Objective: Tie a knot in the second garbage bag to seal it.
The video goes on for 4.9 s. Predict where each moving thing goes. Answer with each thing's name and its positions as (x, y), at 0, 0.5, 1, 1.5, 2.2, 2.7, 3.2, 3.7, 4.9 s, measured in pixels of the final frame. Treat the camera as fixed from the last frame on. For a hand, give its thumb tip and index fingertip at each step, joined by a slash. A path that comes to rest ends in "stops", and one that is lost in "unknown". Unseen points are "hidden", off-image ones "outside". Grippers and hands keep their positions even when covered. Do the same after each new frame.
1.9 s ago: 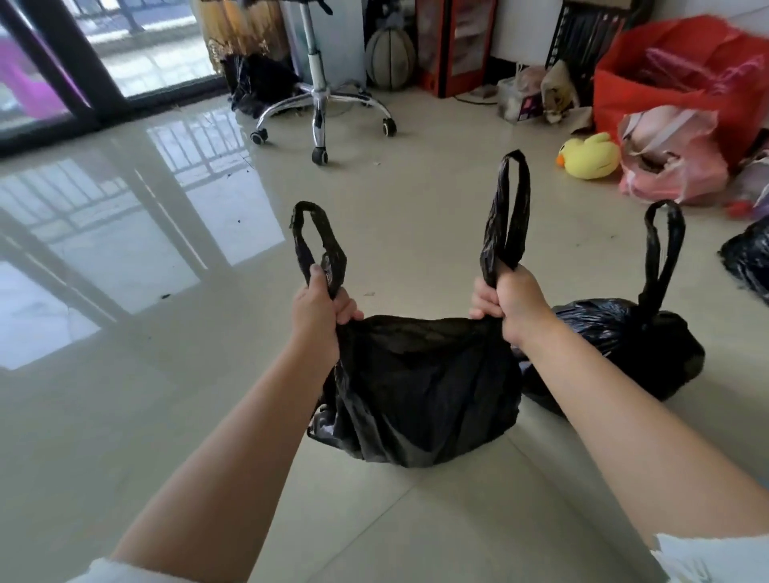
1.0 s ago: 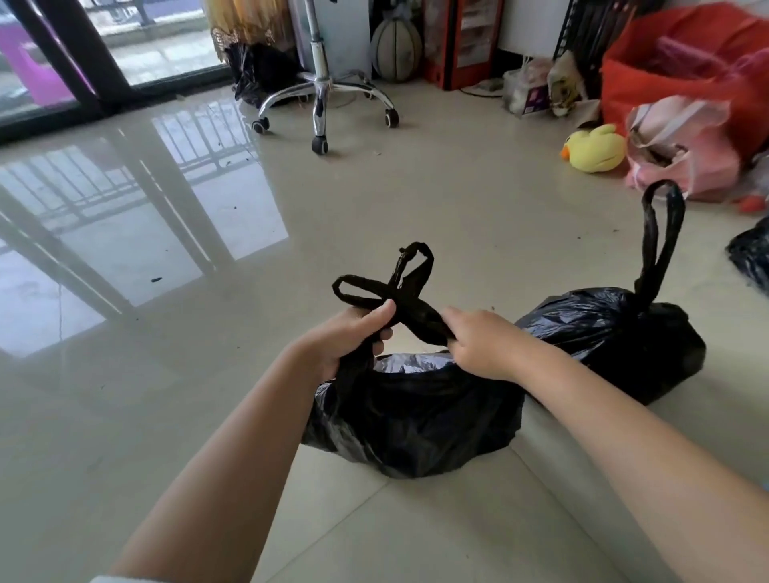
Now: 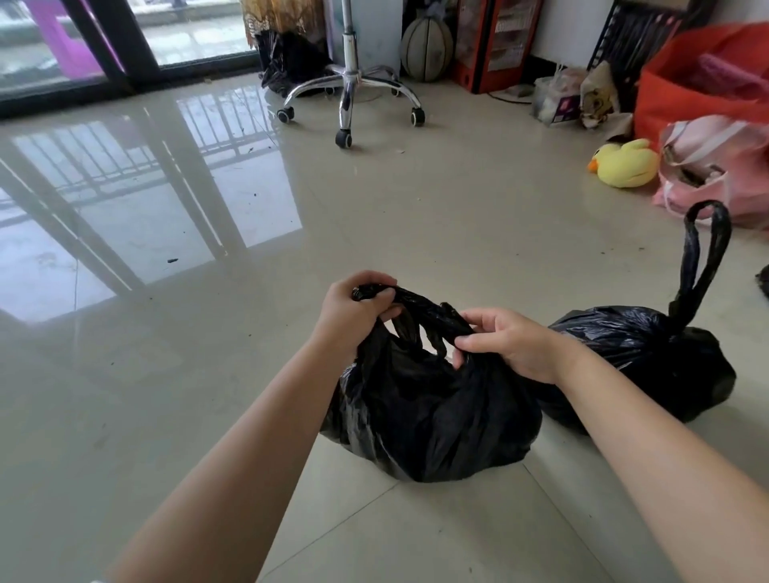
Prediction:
black garbage bag: (433, 411) (435, 414) (446, 397) (433, 418) (418, 426) (415, 428) (403, 453) (398, 451) (422, 478)
left hand: (390, 293)/(397, 289) (387, 316)/(386, 313) (354, 241)/(390, 270) (345, 335)/(321, 368) (353, 400)/(334, 400) (355, 330)/(364, 334) (408, 358)/(402, 384) (450, 402)/(392, 363) (427, 366)/(420, 391)
right hand: (450, 346)/(443, 345) (475, 290)/(466, 301) (543, 213)/(556, 252) (514, 313)/(558, 344) (478, 407)/(474, 368) (473, 410)/(481, 412) (482, 401)/(476, 402) (509, 341)/(512, 348) (510, 346)/(493, 357)

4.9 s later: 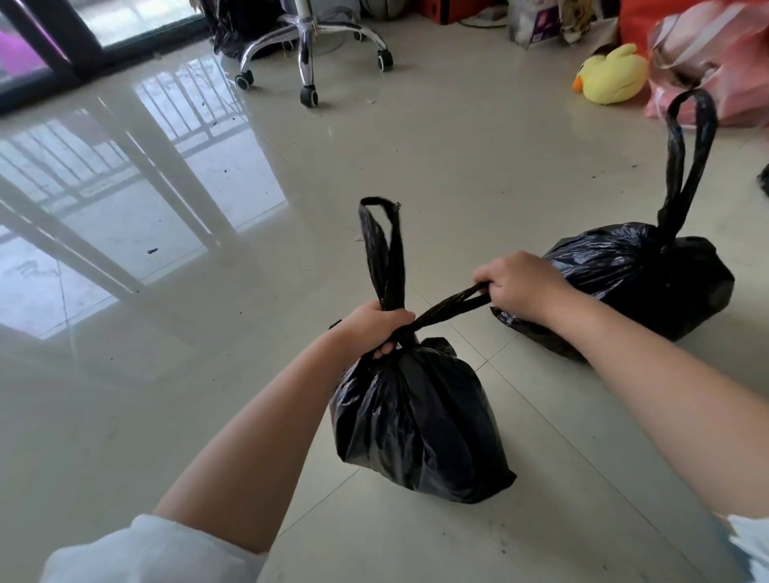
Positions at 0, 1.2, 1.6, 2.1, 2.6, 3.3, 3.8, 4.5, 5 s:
black garbage bag: (418, 421) (414, 360) (444, 390) (473, 412) (471, 405) (479, 401) (476, 415) (475, 438) (453, 444)
left hand: (410, 313)/(406, 338) (397, 322)/(385, 316) (409, 349)/(389, 336) (399, 324)/(402, 312) (398, 329)/(419, 317) (409, 314)/(418, 300) (417, 337)/(412, 327) (426, 357)/(424, 352) unknown
right hand: (493, 280)/(477, 295) (481, 308)/(475, 310) (445, 351)/(430, 340) (445, 342)/(455, 342) (452, 341)/(454, 340) (453, 338)/(457, 339) (454, 362)/(479, 367) (458, 347)/(435, 348) (450, 360)/(455, 363)

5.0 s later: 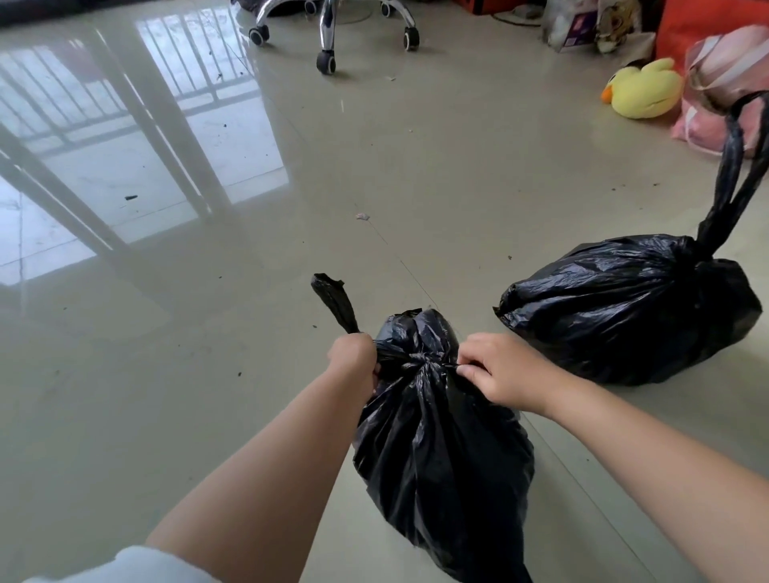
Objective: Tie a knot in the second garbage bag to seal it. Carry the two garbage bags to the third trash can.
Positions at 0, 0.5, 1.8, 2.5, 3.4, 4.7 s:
black garbage bag: (442, 451) (434, 455) (562, 383) hidden hidden hidden
black garbage bag: (631, 307) (631, 307) (671, 287) hidden hidden hidden
right hand: (451, 356)/(454, 361) (438, 377)/(443, 386) (759, 132)/outside unknown

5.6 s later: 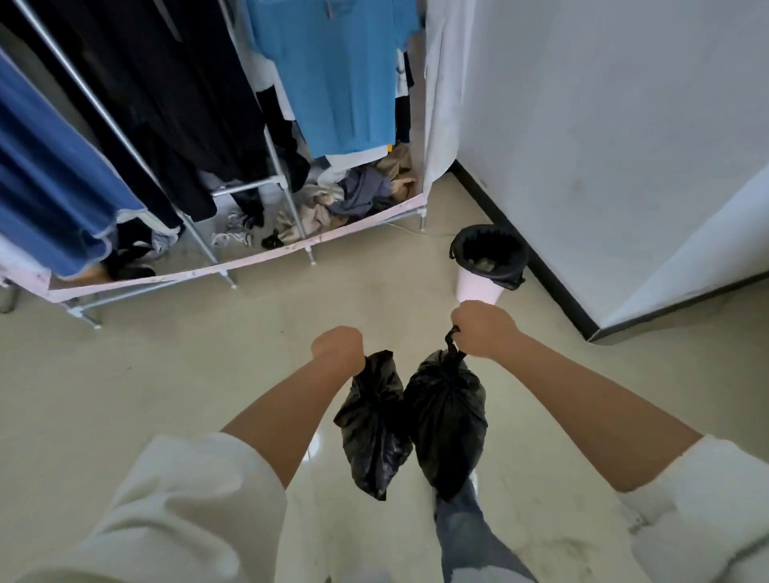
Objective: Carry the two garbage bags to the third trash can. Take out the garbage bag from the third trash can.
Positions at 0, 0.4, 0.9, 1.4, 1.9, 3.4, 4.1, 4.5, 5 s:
black garbage bag: (375, 430) (390, 331) (377, 284) (369, 283) (365, 287) stops
black garbage bag: (446, 421) (443, 310) (411, 264) (403, 270) stops
left hand: (344, 357)/(349, 364) (373, 257)/(375, 261) (367, 225)/(370, 230) (374, 248)/(372, 251) (421, 231)/(418, 234) (487, 267)/(486, 271) (472, 256)/(469, 260) (489, 268)/(477, 258) (462, 258)/(456, 253)
right hand: (460, 327)/(462, 327) (449, 227)/(450, 232) (417, 205)/(419, 211) (412, 232)/(412, 235) (455, 216)/(454, 219) (500, 265)/(501, 266) (514, 281)/(515, 269) (511, 261)/(517, 262) (526, 221)/(528, 224)

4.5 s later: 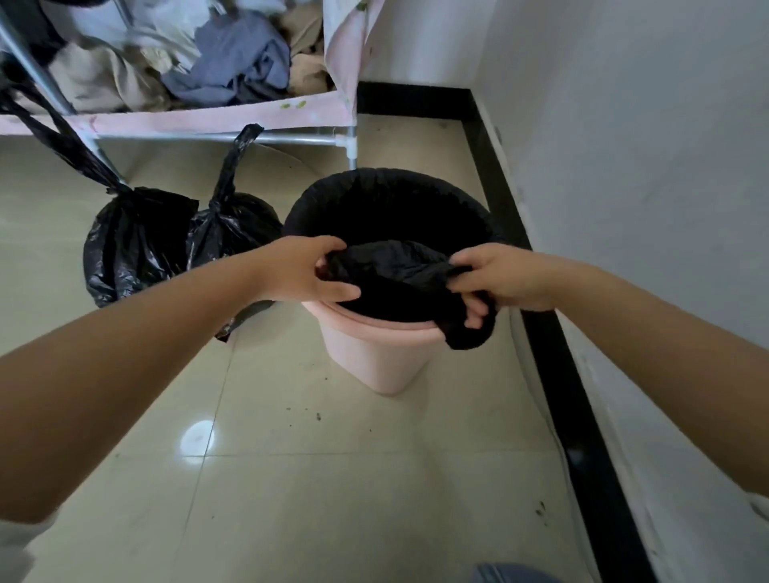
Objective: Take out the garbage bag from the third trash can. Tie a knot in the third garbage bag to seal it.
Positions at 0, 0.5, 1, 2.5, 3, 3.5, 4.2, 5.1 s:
black garbage bag with food scraps: (394, 255) (397, 255) (402, 250) (380, 257) (390, 264) (360, 250) (357, 219) outside
left hand: (356, 288)/(345, 248) (298, 232)/(297, 216) (307, 173)/(316, 185) (275, 213)/(266, 238) (269, 170)/(284, 191) (237, 250)/(246, 249) outside unknown
right hand: (439, 289)/(454, 298) (545, 178)/(552, 194) (524, 84)/(511, 66) (436, 97)/(419, 104) (458, 79)/(435, 82) (398, 154)/(382, 168) outside outside

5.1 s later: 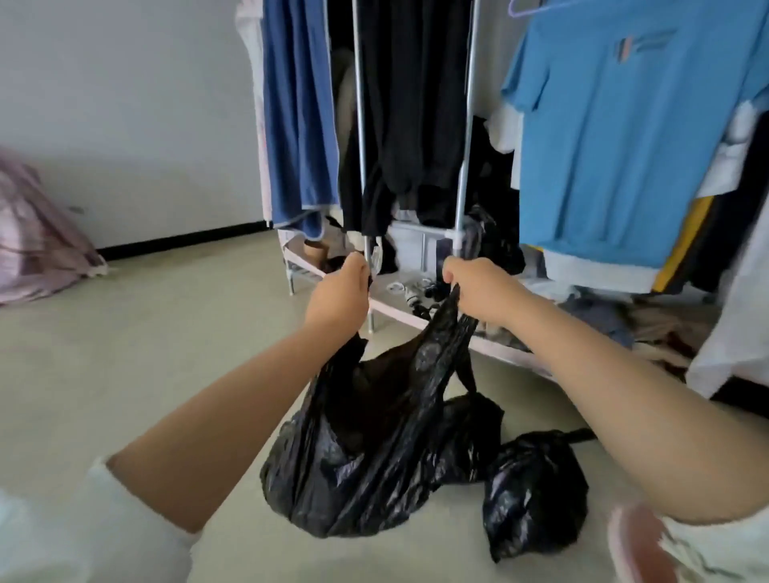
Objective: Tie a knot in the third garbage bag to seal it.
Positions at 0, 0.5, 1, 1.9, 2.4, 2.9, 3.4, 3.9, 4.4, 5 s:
black garbage bag with food scraps: (361, 451) (342, 492) (364, 513) (359, 546) (353, 560) (354, 560) (349, 555) (350, 548) (345, 543) (357, 554)
left hand: (355, 266)/(360, 275) (278, 377)/(282, 385) (361, 462)/(332, 410) (305, 504)/(298, 502) (310, 466)/(320, 500) (313, 492)/(314, 524) (315, 533)/(295, 543) (319, 504)/(299, 519) (306, 469)/(323, 479) (323, 485)/(334, 499)
right hand: (471, 289)/(446, 282) (391, 366)/(394, 380) (375, 443)/(377, 405) (350, 474)/(347, 471) (343, 504)/(344, 514) (345, 521)/(339, 519) (351, 505)/(336, 500) (346, 485)/(332, 493) (338, 467)/(339, 461) (353, 489)/(350, 494)

